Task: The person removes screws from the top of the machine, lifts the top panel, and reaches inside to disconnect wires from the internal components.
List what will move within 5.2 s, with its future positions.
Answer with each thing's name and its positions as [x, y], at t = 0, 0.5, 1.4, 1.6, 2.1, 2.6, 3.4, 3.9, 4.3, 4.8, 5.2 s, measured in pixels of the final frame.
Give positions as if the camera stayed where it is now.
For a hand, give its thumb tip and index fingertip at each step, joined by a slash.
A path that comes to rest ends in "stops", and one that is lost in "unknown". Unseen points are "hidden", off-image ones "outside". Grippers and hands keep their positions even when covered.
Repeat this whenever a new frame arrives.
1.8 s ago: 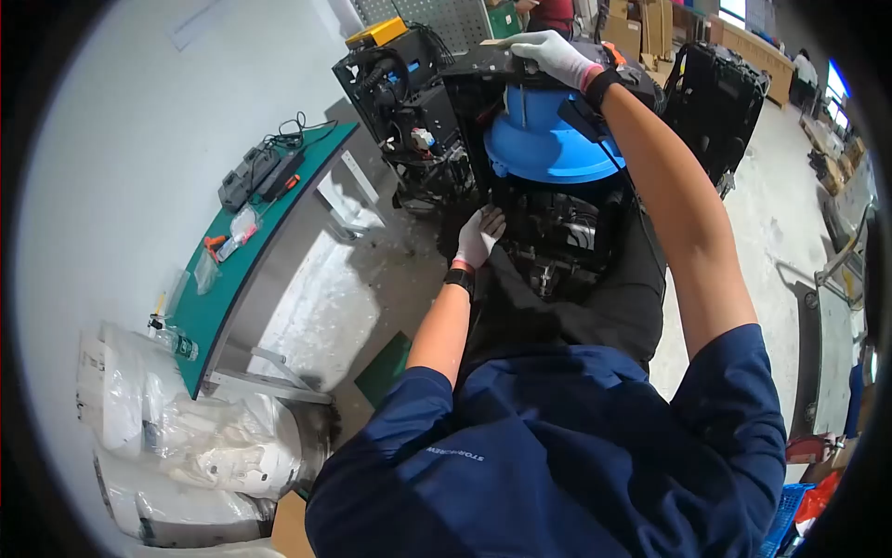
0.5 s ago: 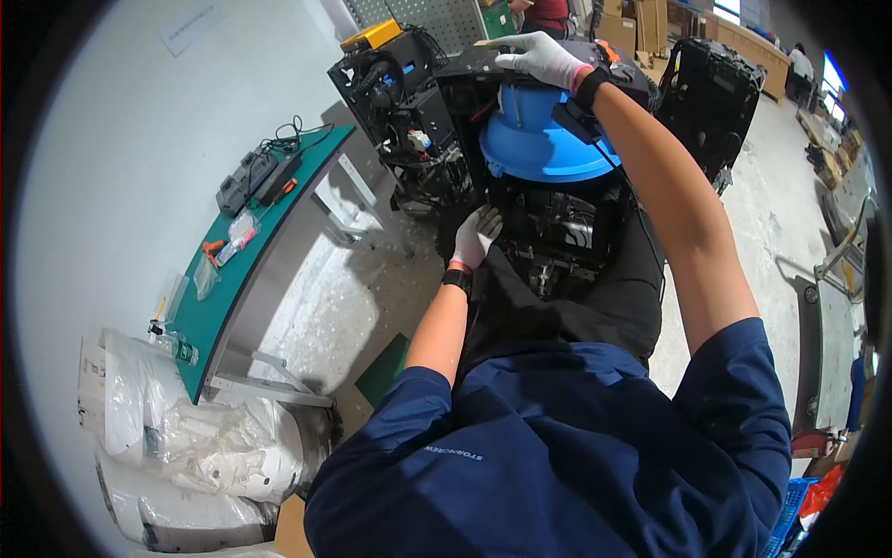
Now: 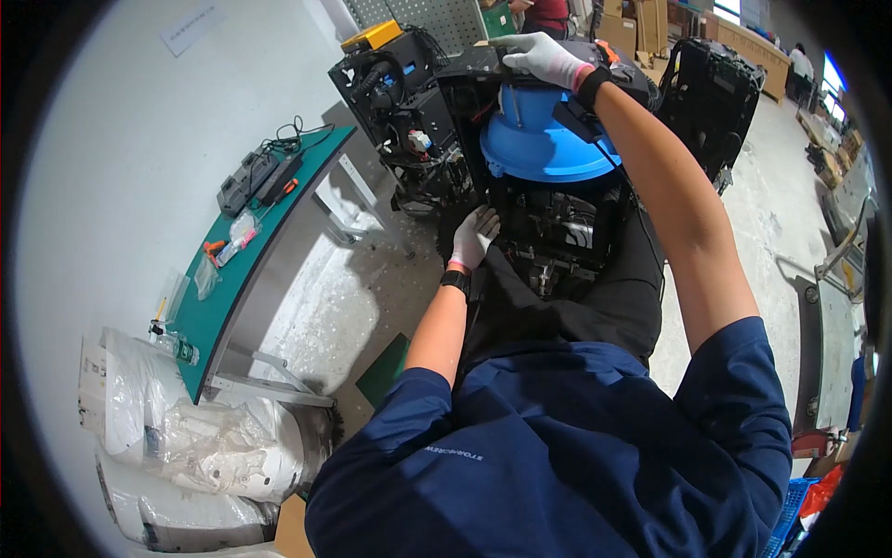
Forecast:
right hand: [503, 61]/[487, 45] [495, 69]/[500, 58] [502, 57]/[497, 52] [500, 61]/[497, 55] [507, 46]/[495, 48] [498, 51]/[489, 44] [503, 49]/[493, 45] [496, 59]/[494, 50] [499, 61]/[487, 41] stops

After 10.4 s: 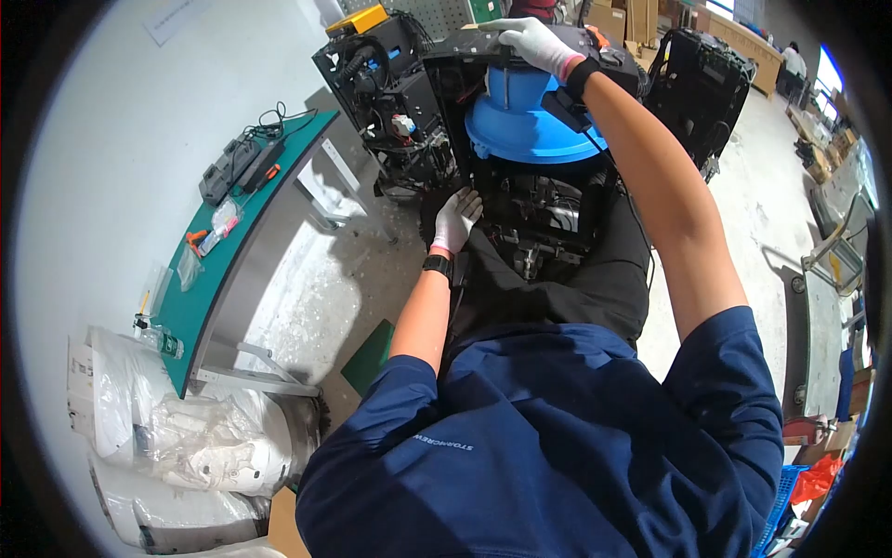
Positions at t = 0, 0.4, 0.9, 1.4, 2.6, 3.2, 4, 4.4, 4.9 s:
right hand: [493, 40]/[479, 26] [483, 47]/[482, 39] [485, 45]/[479, 27] [484, 39]/[478, 29] [500, 38]/[483, 29] [487, 47]/[483, 31] [482, 49]/[482, 39] [483, 46]/[490, 47] [488, 33]/[491, 38]

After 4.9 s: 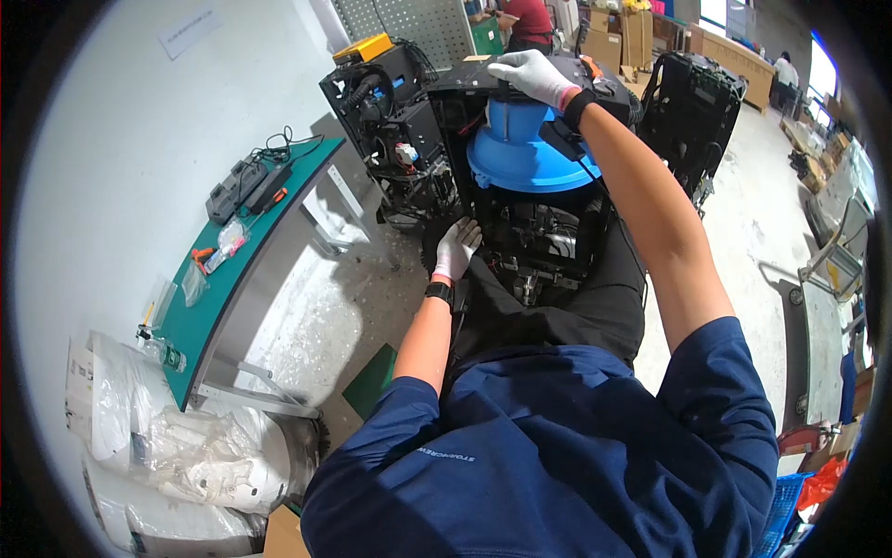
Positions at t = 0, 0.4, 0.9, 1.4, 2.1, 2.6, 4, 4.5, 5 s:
black-handled screwdriver: [505, 86] [505, 88] [505, 86] [505, 86] [504, 84] hidden [501, 84] [484, 80] [577, 53]
right hand: [489, 67]/[491, 71] [478, 76]/[494, 76] [490, 67]/[487, 65] [492, 71]/[490, 67] [489, 69]/[499, 71] [486, 73]/[489, 68] [487, 91]/[505, 91] [473, 90]/[492, 91] [561, 44]/[563, 43]

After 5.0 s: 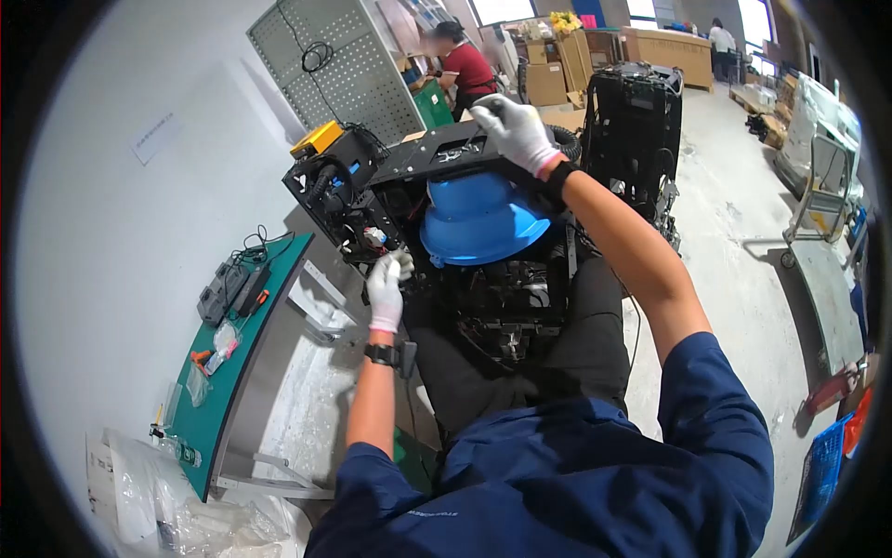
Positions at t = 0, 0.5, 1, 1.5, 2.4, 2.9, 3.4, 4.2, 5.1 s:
black-handled screwdriver: [491, 117] [492, 124] [492, 123] [549, 118] [570, 81] [440, 138] [464, 173] [474, 193] [464, 147]
left hand: [395, 261]/[402, 254] [401, 177]/[402, 167] [430, 159]/[434, 158] [436, 158]/[435, 159] [433, 155]/[432, 153] [446, 165]/[440, 156] [452, 195]/[448, 182] [451, 210]/[449, 186] [456, 213]/[448, 187]
right hand: [472, 114]/[477, 110] [474, 123]/[480, 112] [479, 125]/[480, 117] [534, 122]/[531, 112] [566, 77]/[558, 82] [443, 147]/[444, 139] [471, 187]/[471, 176] [478, 207]/[483, 196] [450, 127]/[457, 135]

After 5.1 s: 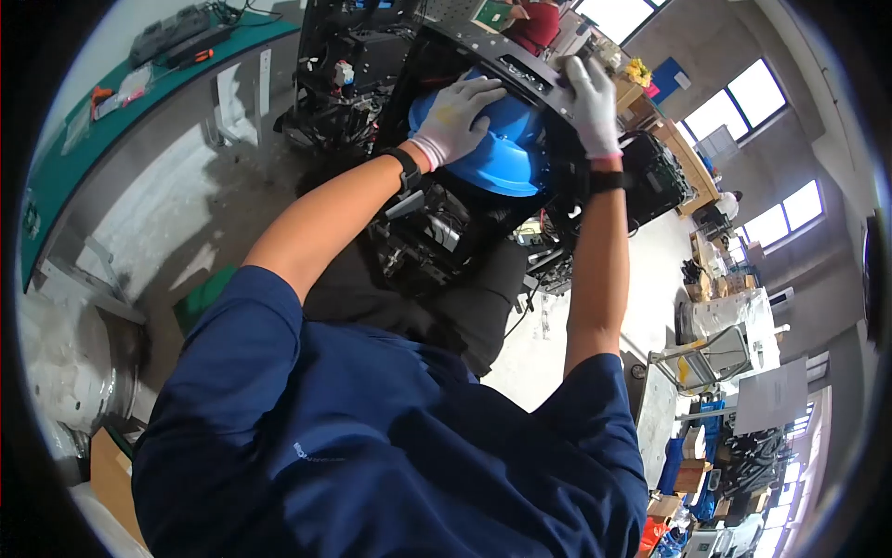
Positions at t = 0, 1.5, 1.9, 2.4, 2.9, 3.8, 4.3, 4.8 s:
black-handled screwdriver: [560, 84] [536, 94] stops
left hand: [483, 117]/[504, 94] [479, 123]/[510, 117] [479, 122]/[511, 116] [480, 121]/[510, 117] [515, 120]/[508, 104] [526, 113]/[516, 101] [527, 113]/[513, 101] [531, 113]/[524, 87]
right hand: [572, 62]/[562, 70] [534, 80]/[538, 75] [531, 81]/[536, 71] [555, 78]/[549, 53] [542, 80]/[541, 65] [556, 71]/[544, 58] [556, 68]/[545, 61] [551, 70]/[551, 75]

